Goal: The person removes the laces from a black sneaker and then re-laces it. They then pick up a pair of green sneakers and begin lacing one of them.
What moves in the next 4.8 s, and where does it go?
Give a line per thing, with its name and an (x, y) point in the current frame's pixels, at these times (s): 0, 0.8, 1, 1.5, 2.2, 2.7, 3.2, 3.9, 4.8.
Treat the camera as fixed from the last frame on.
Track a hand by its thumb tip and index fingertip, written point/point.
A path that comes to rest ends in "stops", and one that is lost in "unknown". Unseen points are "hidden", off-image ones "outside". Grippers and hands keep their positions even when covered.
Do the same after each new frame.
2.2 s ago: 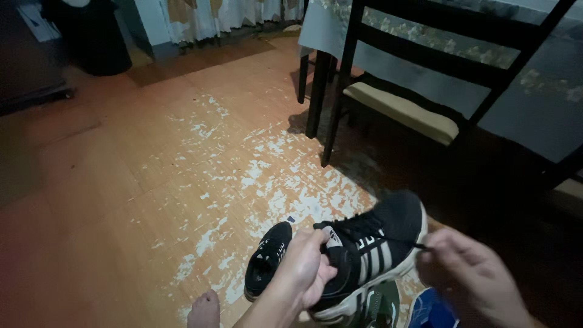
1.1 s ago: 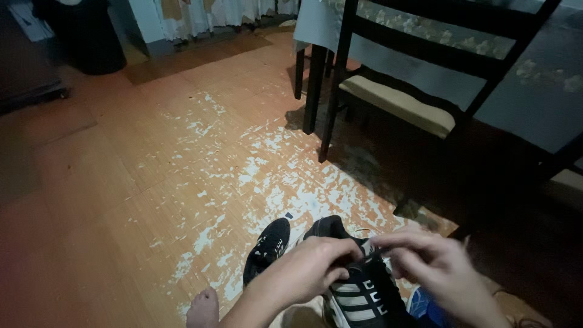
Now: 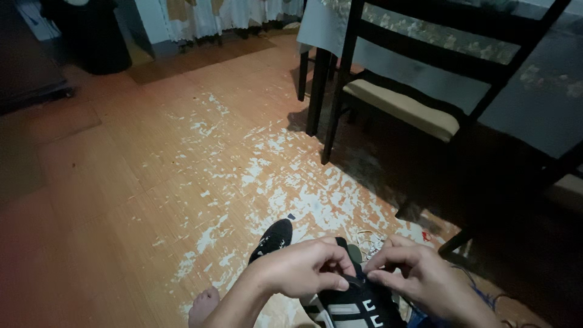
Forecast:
black sneaker with white stripes: (355, 296) (358, 295) (355, 288) (343, 278) (317, 240) (342, 215) (377, 198) (351, 204) (352, 211)
black shoelace: (377, 292) (378, 295) (376, 292) (355, 264) (370, 231) (326, 221) (364, 198) (342, 210) (341, 223)
left hand: (347, 289)/(349, 284) (349, 292)/(348, 278) (348, 283)/(343, 271) (342, 264)/(336, 253) (311, 228)/(304, 222) (315, 213)/(308, 207) (318, 214)/(325, 219) (303, 203)/(333, 203) (309, 219)/(338, 213)
right hand: (369, 277)/(368, 272) (366, 286)/(362, 283) (358, 277)/(358, 273) (349, 269)/(346, 251) (495, 225)/(489, 210) (328, 260)/(324, 268) (389, 221)/(362, 216) (346, 236)/(347, 226) (347, 238)/(350, 230)

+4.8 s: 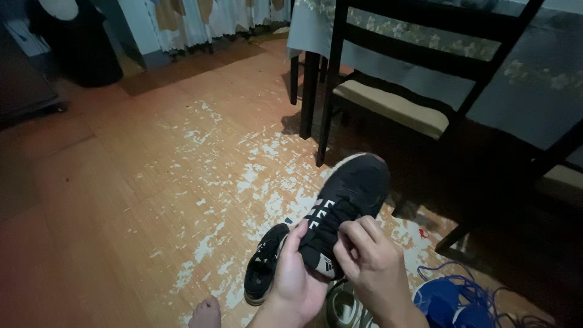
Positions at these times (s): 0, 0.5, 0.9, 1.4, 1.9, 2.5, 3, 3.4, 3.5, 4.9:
right hand: (339, 241)/(341, 233) (343, 233)/(348, 226) (363, 225)/(361, 220) (357, 231)/(359, 227) (363, 229)/(362, 221) (353, 242)/(355, 233) (364, 231)/(364, 216) (361, 242)/(359, 228) (361, 244)/(357, 228) (348, 248)/(351, 241)

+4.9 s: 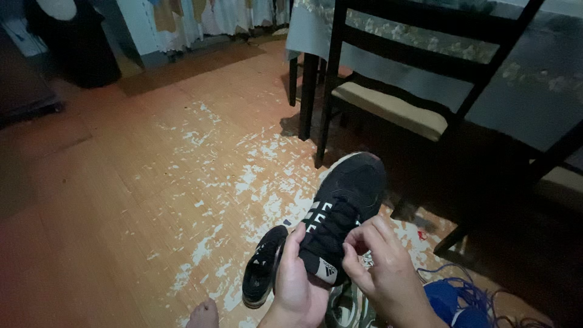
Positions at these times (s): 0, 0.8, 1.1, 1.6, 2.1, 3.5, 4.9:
black sneaker with white stripes: (338, 219) (345, 217) (337, 215) (345, 213) (342, 215) (342, 213) (342, 206)
left hand: (298, 228)/(329, 219) (301, 223)/(336, 216) (289, 218)/(331, 208) (286, 218)/(334, 210) (286, 217)/(337, 211) (294, 220)/(340, 214) (282, 216)/(332, 204)
right hand: (345, 251)/(349, 244) (351, 260)/(356, 251) (352, 261)/(357, 249) (349, 258)/(351, 247) (342, 263)/(344, 255) (340, 251)/(345, 241) (347, 264)/(351, 248)

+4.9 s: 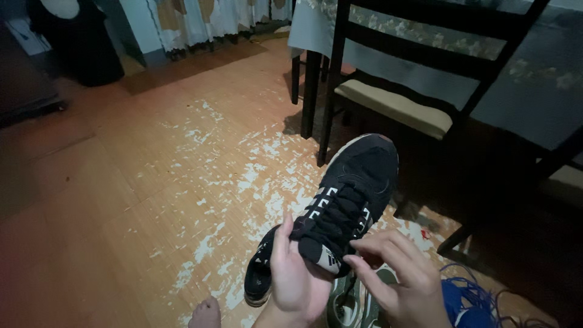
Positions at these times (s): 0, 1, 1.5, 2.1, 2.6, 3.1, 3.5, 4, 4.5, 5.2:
black sneaker with white stripes: (345, 205) (347, 220) (364, 222) (361, 240) (362, 258) (377, 253) (354, 232) (342, 212) (346, 212) (352, 229)
black shoelace: (341, 218) (348, 234) (361, 235) (322, 254) (353, 259) (328, 241) (351, 235) (336, 218) (345, 221) (323, 232)
left hand: (285, 215)/(335, 203) (286, 219)/(336, 209) (296, 222)/(337, 216) (369, 305)/(364, 311) (314, 236)/(367, 253) (331, 241)/(360, 234) (330, 241)/(351, 226) (317, 238)/(325, 224) (340, 263)/(348, 239) (363, 277)/(363, 266)
right hand: (351, 263)/(355, 247) (401, 230)/(398, 225) (366, 262)/(367, 257) (346, 264)/(350, 255) (374, 229)/(365, 225) (340, 250)/(345, 244) (359, 267)/(369, 263) (364, 263)/(362, 254) (359, 235)/(360, 233) (341, 248)/(344, 240)

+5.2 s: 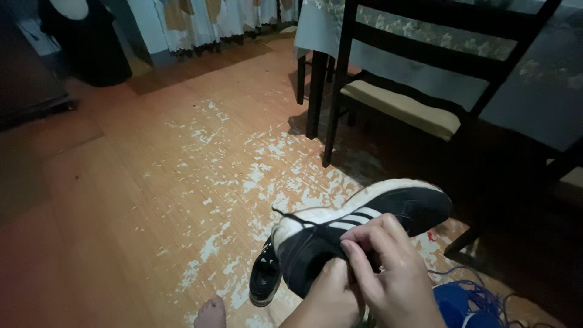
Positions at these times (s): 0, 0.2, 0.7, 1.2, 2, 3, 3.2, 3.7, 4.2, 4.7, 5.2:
black sneaker with white stripes: (357, 230) (365, 240) (351, 227) (319, 222) (286, 227) (315, 267) (312, 264) (309, 266) (305, 278) (306, 285) (301, 290)
black sneaker with white stripes: (266, 268) (266, 268) (266, 268) (266, 268) (266, 268) (266, 268) (266, 268) (266, 268) (266, 268) (272, 264) (270, 280)
black shoelace: (328, 232) (331, 232) (344, 229) (318, 228) (289, 232) (317, 264) (311, 256) (297, 266) (302, 268) (302, 260) (298, 266)
left hand: (368, 279)/(368, 267) (375, 284)/(377, 267) (332, 250)/(344, 235) (303, 255)/(322, 235) (265, 234)/(282, 223) (285, 261)/(310, 263) (283, 257)/(308, 258) (278, 263)/(309, 262) (298, 275)/(309, 273) (283, 314)/(294, 295) (286, 285)/(283, 286)
right hand: (347, 249)/(349, 241) (348, 241)/(350, 236) (375, 269)/(383, 247) (333, 275)/(343, 227) (336, 257)/(328, 258) (297, 280)/(293, 269) (301, 277)/(298, 267) (300, 271)/(301, 264) (300, 279)/(301, 278) (296, 270)/(299, 270) (300, 264)/(300, 261)

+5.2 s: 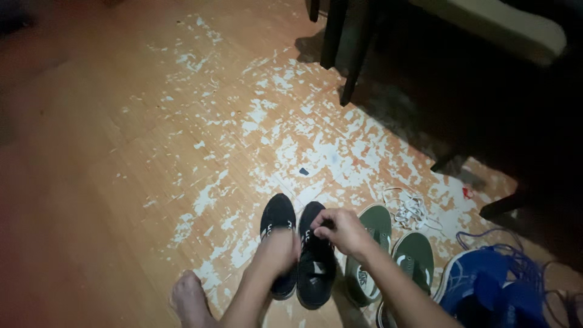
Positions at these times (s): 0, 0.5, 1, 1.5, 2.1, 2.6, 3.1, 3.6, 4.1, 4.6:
black shoelace: (316, 235) (323, 241) (326, 249) (322, 247) (320, 251) (320, 249) (328, 253) stops
left hand: (298, 252)/(296, 252) (328, 231)/(322, 242) (309, 250)/(315, 245) (318, 259)/(316, 251) (324, 261)/(319, 250) (323, 255)/(318, 255) (321, 251)/(317, 255) (310, 251)/(306, 250) (320, 253)/(319, 255) (321, 251)/(317, 251)
right hand: (319, 233)/(318, 229) (333, 239)/(331, 238) (344, 261)/(345, 247) (331, 249)/(333, 246) (330, 264)/(331, 253) (328, 259)/(330, 251) (352, 269)/(360, 274) (345, 261)/(343, 257) (323, 260)/(330, 242) (331, 260)/(332, 252)

